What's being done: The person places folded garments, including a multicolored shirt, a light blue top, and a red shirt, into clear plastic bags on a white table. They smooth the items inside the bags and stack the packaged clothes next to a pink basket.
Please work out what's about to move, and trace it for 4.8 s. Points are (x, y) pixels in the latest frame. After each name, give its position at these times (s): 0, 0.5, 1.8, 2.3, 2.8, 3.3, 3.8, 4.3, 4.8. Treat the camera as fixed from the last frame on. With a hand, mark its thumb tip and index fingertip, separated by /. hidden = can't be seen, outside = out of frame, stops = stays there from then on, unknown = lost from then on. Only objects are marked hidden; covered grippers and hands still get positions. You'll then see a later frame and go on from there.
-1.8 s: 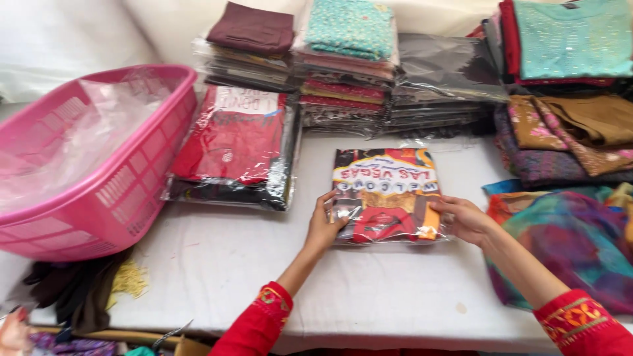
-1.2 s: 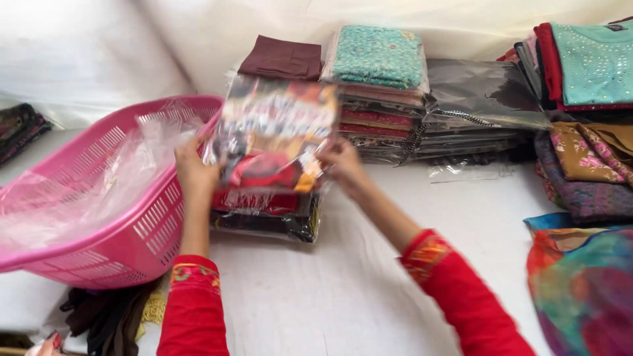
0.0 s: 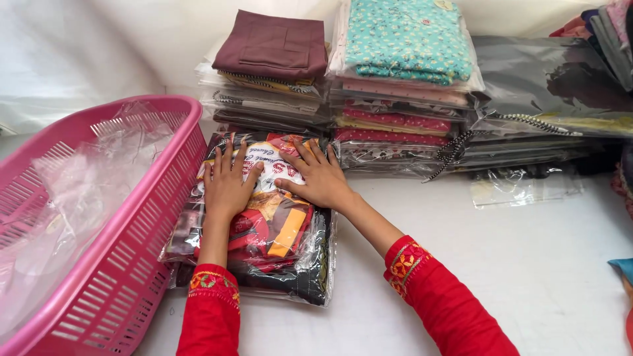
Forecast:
clear plastic bag: hidden hidden hidden (449, 249) (449, 249) (467, 292) stops
right hand: (278, 184)/(282, 152) (310, 183)/(305, 145) (450, 295)/(445, 256) (518, 254)/(545, 204) (510, 249)/(540, 210) outside outside outside outside

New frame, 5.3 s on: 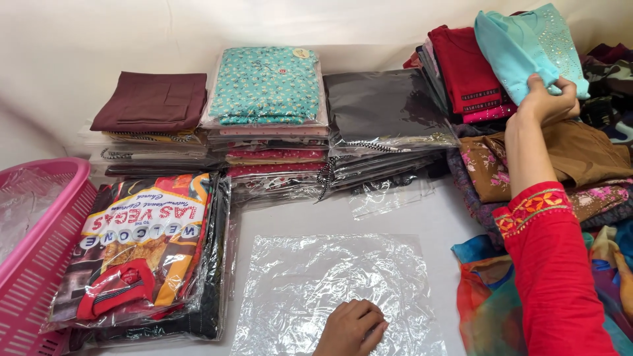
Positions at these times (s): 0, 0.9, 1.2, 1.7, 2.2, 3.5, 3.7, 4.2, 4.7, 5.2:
light blue sequined top: (531, 51) (381, 106) (327, 263) (343, 258) (357, 263) (378, 317) (383, 313) (381, 322) (392, 305) (470, 249)
clear plastic bag: (338, 299) (338, 299) (338, 299) (338, 299) (338, 299) (338, 299) (338, 299) (338, 299) (338, 299) (325, 315)
left hand: (384, 326)/(380, 325) (366, 297)/(364, 284) (304, 255)/(321, 240) (316, 268)/(302, 243) (314, 264)/(305, 249) (338, 320)/(320, 275) (320, 301)/(300, 286) (329, 286)/(312, 278) (324, 276)/(320, 276) (370, 336)/(368, 304)
right hand: (534, 77)/(555, 80) (415, 117)/(445, 115) (350, 292)/(359, 261) (371, 270)/(385, 230) (394, 251)/(405, 231) (361, 291)/(378, 284) (373, 260)/(384, 238) (358, 284)/(372, 259) (379, 280)/(382, 249) (479, 232)/(474, 199)

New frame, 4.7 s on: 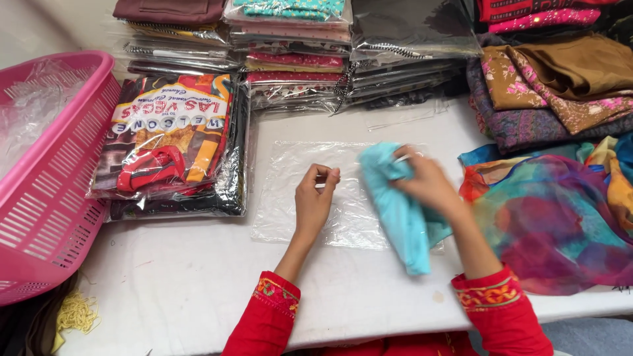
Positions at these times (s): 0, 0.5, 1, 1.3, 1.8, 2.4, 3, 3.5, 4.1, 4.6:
light blue sequined top: (401, 205) (475, 156) (473, 185) (466, 234) (465, 227) (443, 231) (404, 242) (403, 236) (408, 231) (387, 223)
clear plastic bag: (341, 195) (341, 211) (335, 205) (329, 201) (324, 207) (310, 206) (290, 216) (293, 216) (309, 216) (310, 212)
left hand: (343, 176)/(339, 179) (378, 229)/(378, 207) (378, 201)/(386, 193) (361, 180)/(374, 177) (356, 177)/(373, 176) (397, 210)/(385, 209) (342, 175)/(352, 177) (355, 182)/(361, 185) (368, 196)/(367, 180) (391, 227)/(383, 187)
right hand: (390, 185)/(396, 159) (487, 137)/(486, 108) (484, 163)/(486, 131) (458, 217)/(456, 187) (438, 208)/(438, 178) (413, 215)/(409, 187) (399, 239)/(387, 215) (426, 231)/(415, 206) (425, 244)/(413, 219) (377, 255)/(368, 227)

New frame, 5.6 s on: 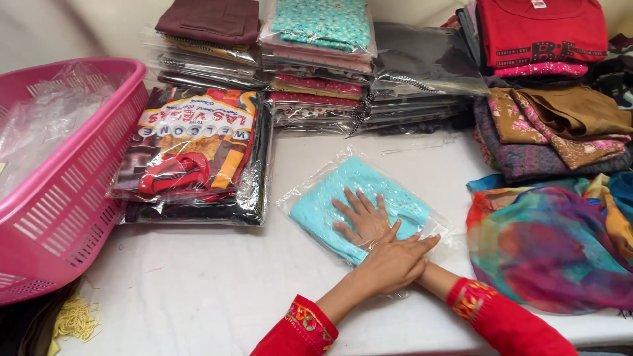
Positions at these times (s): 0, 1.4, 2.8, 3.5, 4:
light blue sequined top: (358, 213) (368, 230) (387, 187) (374, 213) (369, 210)
clear plastic bag: (364, 218) (385, 251) (398, 189) (384, 248) (381, 246)
right hand: (336, 231)/(334, 202) (433, 226)/(423, 203) (474, 159)/(454, 141) (467, 252)/(456, 229) (444, 248)/(438, 247)

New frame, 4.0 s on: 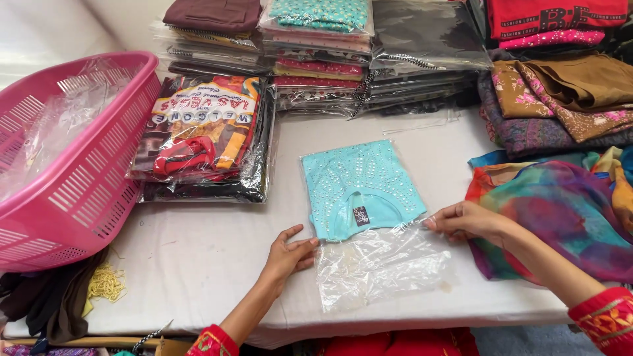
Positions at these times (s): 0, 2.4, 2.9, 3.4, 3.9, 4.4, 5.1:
light blue sequined top: (361, 190) (354, 179) (347, 182) (362, 190) (326, 113) (218, 111) (214, 98)
clear plastic bag: (372, 223) (356, 184) (347, 186) (362, 194) (328, 116) (218, 114) (213, 101)
left hand: (312, 243)/(300, 228) (351, 211)/(349, 183) (307, 198)/(288, 174) (318, 199)/(302, 181) (288, 104)/(289, 68) (189, 100)/(172, 86) (189, 68)/(172, 62)

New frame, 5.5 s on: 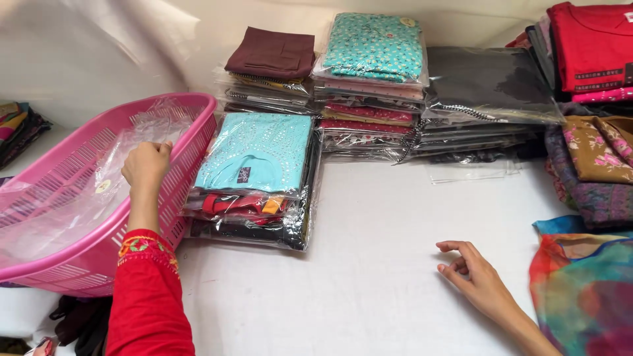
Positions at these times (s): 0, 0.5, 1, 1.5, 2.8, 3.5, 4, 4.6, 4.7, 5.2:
clear plastic bag: (124, 163) (128, 158) (130, 117) (247, 107) (414, 238) (414, 266) (414, 229) (429, 240) (441, 228) (414, 217)
left hand: (168, 142)/(159, 151) (107, 155)/(86, 163) (92, 76)/(73, 95) (342, 129)/(351, 85) (369, 230)/(362, 207) (383, 236)/(383, 198) (479, 276)/(497, 243) (438, 258)/(439, 236) (433, 253)/(432, 228) (390, 246)/(376, 223)
right hand: (440, 268)/(441, 249) (443, 273)/(440, 250) (440, 271)/(437, 247) (445, 260)/(442, 241) (439, 273)/(436, 248) (442, 274)/(429, 254) (557, 225)/(480, 207) (529, 235)/(538, 214) (555, 231)/(568, 210) (502, 243)/(526, 208)

